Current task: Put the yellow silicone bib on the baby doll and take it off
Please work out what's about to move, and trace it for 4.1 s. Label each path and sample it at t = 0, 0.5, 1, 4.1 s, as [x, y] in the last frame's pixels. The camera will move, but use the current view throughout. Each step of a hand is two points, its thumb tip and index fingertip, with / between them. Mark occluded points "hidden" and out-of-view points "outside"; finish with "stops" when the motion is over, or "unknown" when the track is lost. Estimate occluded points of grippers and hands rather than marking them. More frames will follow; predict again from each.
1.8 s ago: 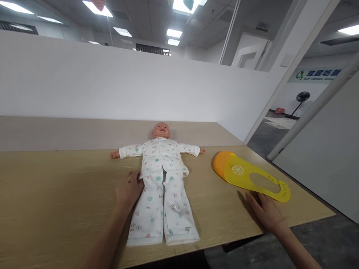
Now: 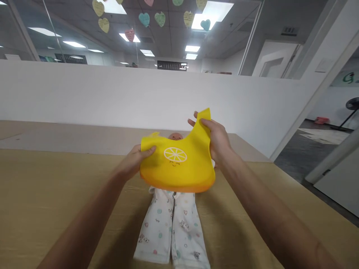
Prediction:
yellow silicone bib with orange pocket: [177, 163] [173, 158] [173, 164] [174, 172]
baby doll in white pajamas: [174, 198] [174, 198] [174, 198] [175, 186]
left hand: [159, 148]/[162, 145] [164, 139]/[166, 145] [165, 144]/[167, 146] [168, 146]/[168, 145]
right hand: [201, 120]/[198, 115] [189, 135]/[187, 133] [185, 144]/[184, 144] unknown

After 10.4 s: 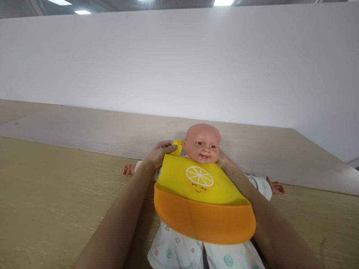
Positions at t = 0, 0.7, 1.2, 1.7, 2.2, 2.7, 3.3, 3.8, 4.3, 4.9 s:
yellow silicone bib with orange pocket: [201, 197] [202, 199] [201, 197] [198, 194] [197, 191] [195, 187] [198, 191] [195, 179] [201, 182] [198, 184]
baby doll in white pajamas: [201, 205] [203, 205] [202, 208] [202, 214] [201, 215] [200, 228] stops
left hand: [180, 148]/[175, 149] [183, 149]/[182, 143] [185, 145]/[186, 144] [185, 148]/[184, 147] [181, 150]/[183, 150] [180, 151]/[181, 152] [178, 178]/[179, 168] [178, 168]/[179, 165] [191, 210]/[196, 196] [163, 218]/[170, 197]

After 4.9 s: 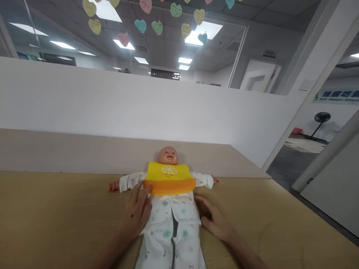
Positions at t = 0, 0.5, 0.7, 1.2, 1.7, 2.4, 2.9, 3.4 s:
left hand: [146, 202]/[151, 187] [135, 236]/[148, 210] [133, 235]/[147, 210] [131, 237]/[147, 212] [129, 195]/[134, 192] [129, 186]/[133, 177] [126, 186]/[130, 179] [146, 159]/[147, 160]

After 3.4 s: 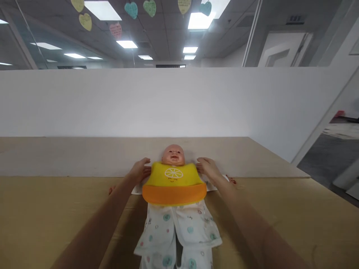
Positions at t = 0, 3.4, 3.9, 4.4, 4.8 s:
yellow silicone bib with orange pocket: [174, 183] outside outside outside outside
baby doll in white pajamas: [176, 211] outside outside outside outside
left hand: [148, 160]/[149, 161] outside outside outside outside/[164, 259]

